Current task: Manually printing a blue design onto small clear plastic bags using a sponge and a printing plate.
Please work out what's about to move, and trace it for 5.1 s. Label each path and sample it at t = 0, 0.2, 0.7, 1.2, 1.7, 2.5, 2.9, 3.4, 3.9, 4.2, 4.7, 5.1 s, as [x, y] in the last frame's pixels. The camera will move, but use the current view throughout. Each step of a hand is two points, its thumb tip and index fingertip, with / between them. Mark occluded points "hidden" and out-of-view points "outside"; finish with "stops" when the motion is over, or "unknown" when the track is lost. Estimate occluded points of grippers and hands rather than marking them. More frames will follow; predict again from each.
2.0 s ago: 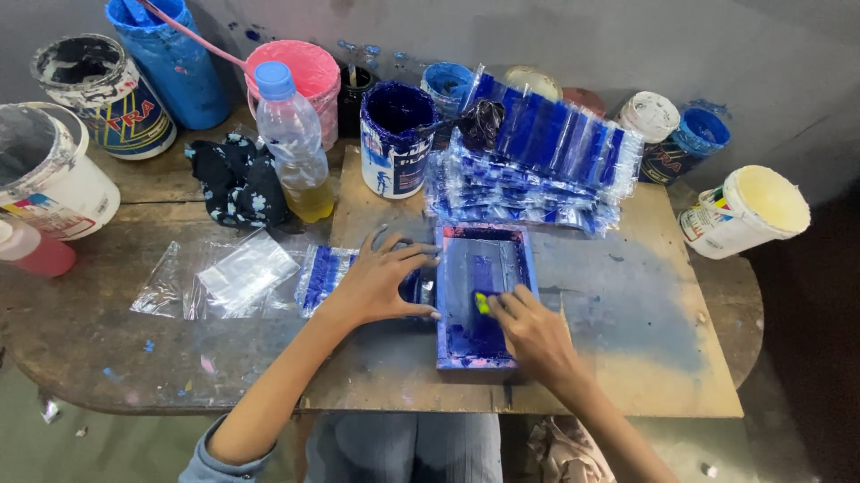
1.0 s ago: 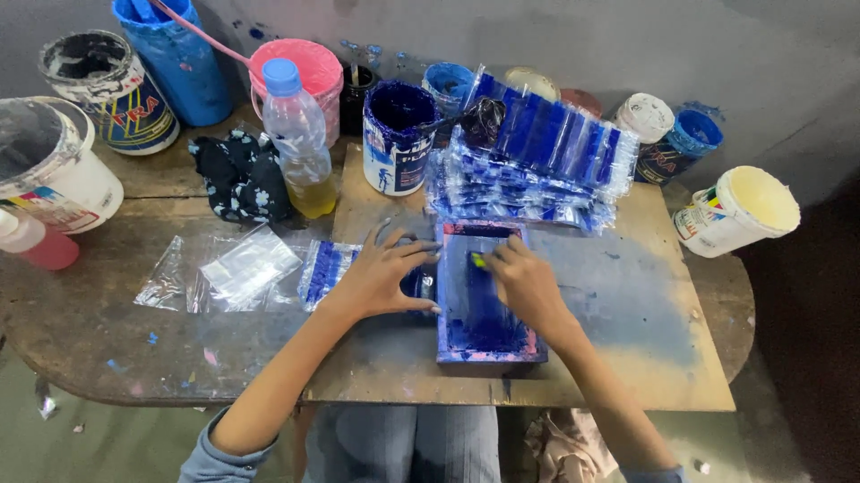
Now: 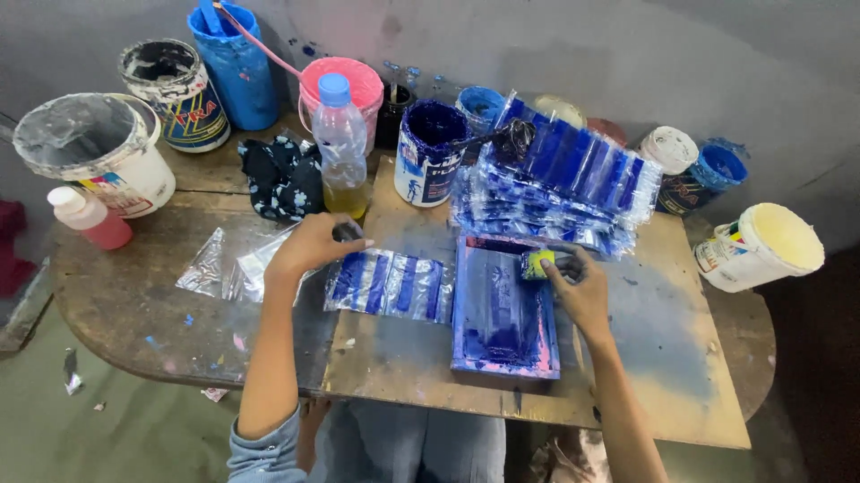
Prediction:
blue ink-stained printing frame: [504, 306] [504, 304] [503, 303] [507, 301] [519, 300] [623, 318] stops
yellow sponge: [537, 264] [534, 268] [536, 268] [539, 269] [544, 268] [673, 307] stops
blue-striped plastic bag strip: [396, 286] [399, 283] [397, 283] [406, 283] [412, 287] [424, 292] [424, 296] [424, 296] [429, 296] [540, 260] [591, 167] [587, 161]
left hand: [369, 242]/[359, 237] [380, 248]/[366, 232] [375, 254]/[375, 225] [378, 254]/[365, 228] [377, 257]/[358, 225] [375, 262]/[379, 230] [366, 245]/[363, 227] [334, 263]/[341, 226] [348, 272]/[355, 234] [471, 255]/[469, 229] [514, 130]/[530, 116] [527, 86]/[524, 89]
right hand: [542, 261]/[551, 248] [540, 263]/[550, 252] [539, 291]/[546, 254] [539, 293]/[546, 260] [539, 289]/[552, 259] [673, 323]/[680, 301] [586, 304]/[599, 280] [530, 302]/[522, 289] [524, 300]/[528, 289] [617, 266]/[621, 262] [698, 185]/[699, 181] [677, 167]/[676, 159]

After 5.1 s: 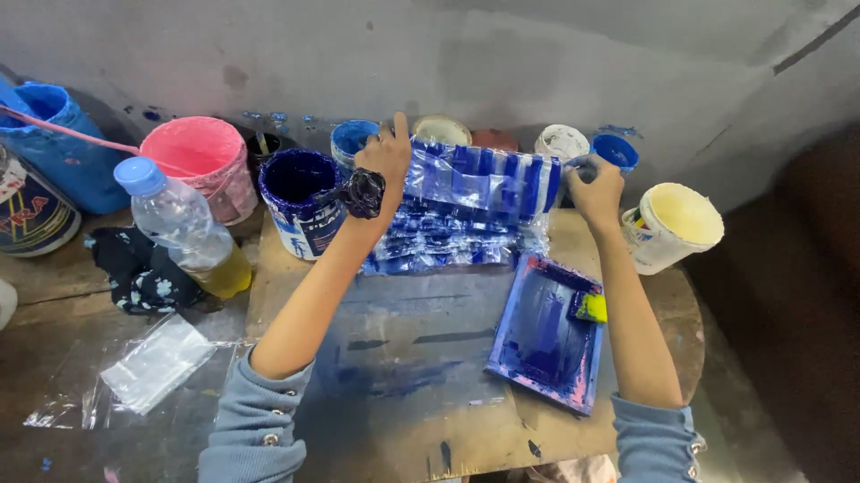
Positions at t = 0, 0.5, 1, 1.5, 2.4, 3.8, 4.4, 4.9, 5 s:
clear plastic bag strip: [114, 392] [114, 392] [114, 392] [152, 379] [327, 402] [394, 362] [392, 361] [373, 379] [376, 375]
left hand: [397, 120]/[395, 122] [389, 135]/[387, 138] [353, 321]/[354, 291] [259, 393]/[248, 380] [372, 413]/[361, 352] [359, 354]/[364, 323] [330, 364]/[336, 325] [320, 375]/[332, 332] [321, 373]/[332, 330]
right hand: [570, 169]/[569, 161] [571, 181]/[573, 174] [550, 263]/[549, 251] [449, 390]/[447, 387] [386, 381]/[371, 365] [394, 351]/[400, 316] [439, 340]/[461, 307] [486, 342]/[509, 313] [564, 346]/[583, 318]

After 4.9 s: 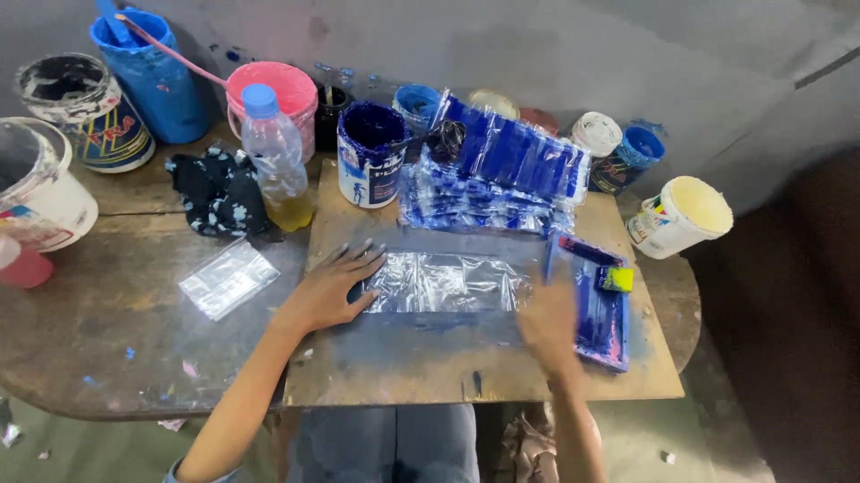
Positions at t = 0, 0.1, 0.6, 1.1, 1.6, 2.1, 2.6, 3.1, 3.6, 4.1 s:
blue ink-stained printing frame: [591, 301] [591, 301] [583, 295] [597, 284] [419, 269] [396, 269] [384, 270] [377, 273] stops
yellow sponge: [618, 278] [618, 278] [617, 275] [643, 261] [450, 227] [427, 234] [418, 234] [412, 236] stops
clear plastic bag strip: [446, 282] [450, 280] [446, 280] [443, 277] [500, 277] stops
left hand: [380, 291]/[388, 259] [380, 291]/[388, 258] [380, 288]/[388, 254] [374, 278]/[379, 234] [354, 255]/[351, 245] [361, 274]/[357, 259] [341, 232]/[334, 255] [332, 235]/[334, 232] [334, 238]/[331, 233] [337, 231]/[328, 211]
right hand: [518, 285]/[539, 263] [585, 295]/[604, 273] [619, 310]/[625, 280] [637, 299]/[652, 267] [462, 264]/[454, 229] [434, 274]/[427, 236] [427, 274]/[424, 238] [424, 274]/[420, 238] [420, 275]/[417, 240] [411, 237]/[418, 221]

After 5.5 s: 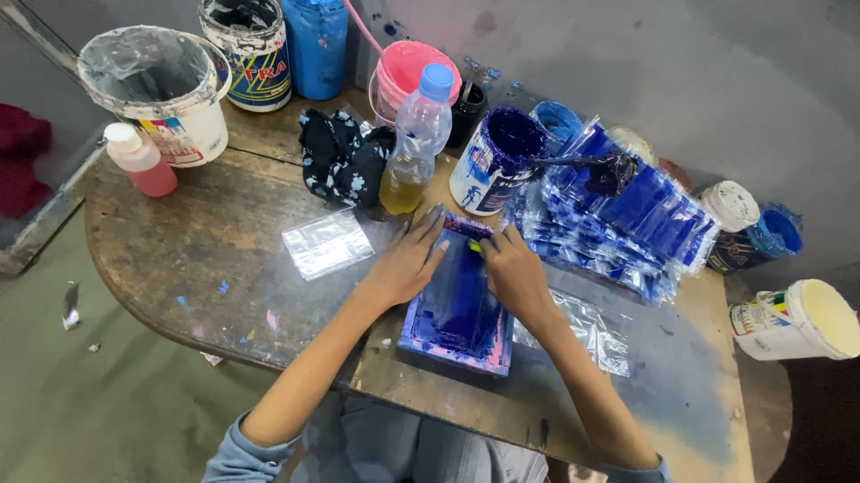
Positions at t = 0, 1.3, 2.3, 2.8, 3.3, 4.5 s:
yellow sponge: [476, 247] [466, 327] [467, 329] [467, 326] [469, 284] [512, 243]
right hand: [488, 254]/[485, 248] [489, 331]/[471, 322] [480, 330]/[470, 318] [467, 328]/[468, 316] [468, 285]/[471, 276] [515, 239]/[527, 223]

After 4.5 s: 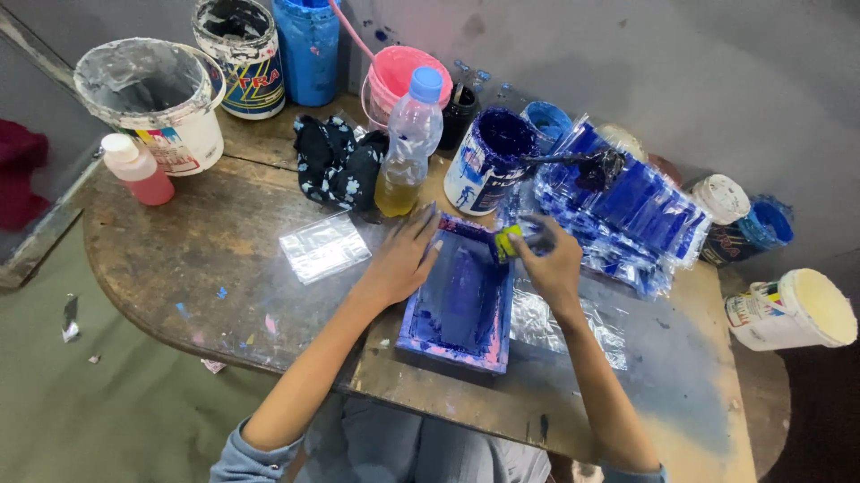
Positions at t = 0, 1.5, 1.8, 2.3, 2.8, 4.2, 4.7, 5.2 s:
clear plastic bag strip: [558, 329] [589, 334] [589, 332] [588, 329] [589, 329] [594, 329] stops
left hand: [440, 243]/[444, 213] [441, 252]/[414, 255] [443, 251]/[411, 264] [438, 251]/[417, 251] [437, 252]/[421, 245] [436, 250]/[419, 249] [435, 249]/[421, 241] [433, 250]/[422, 238]
right hand: [509, 237]/[521, 221] [516, 273]/[528, 267] [511, 277]/[528, 273] stops

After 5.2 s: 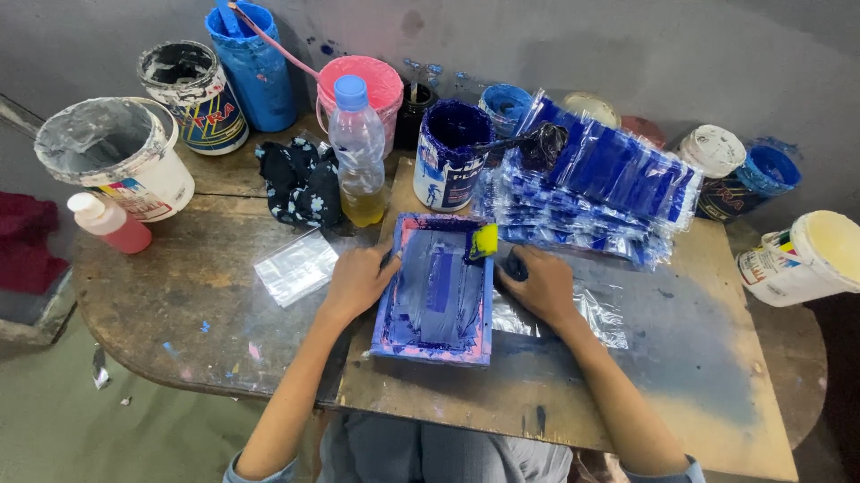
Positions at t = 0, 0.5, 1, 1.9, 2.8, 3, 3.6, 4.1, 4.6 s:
blue ink-stained printing frame: [434, 288] [433, 286] [412, 295] [433, 298] [470, 297] stops
yellow sponge: [484, 240] [484, 240] [473, 241] [488, 252] [510, 255] [509, 256] [511, 259] [513, 258] [498, 246]
clear plastic bag strip: [558, 315] [556, 313] [547, 303] [595, 313] stops
left hand: [402, 256]/[394, 245] [403, 255]/[394, 250] [384, 253]/[385, 241] [408, 259]/[400, 252] [433, 259]/[420, 252] [434, 256]/[419, 264] [433, 260]/[421, 247] [440, 258]/[411, 245] [429, 252]/[438, 229]
right hand: [494, 271]/[512, 258] [495, 272]/[512, 260] [505, 266]/[517, 257] [522, 244]/[505, 260] [516, 246]/[516, 231] [515, 252]/[519, 237] [507, 255]/[517, 239] [510, 256]/[516, 231] [502, 250]/[499, 231]

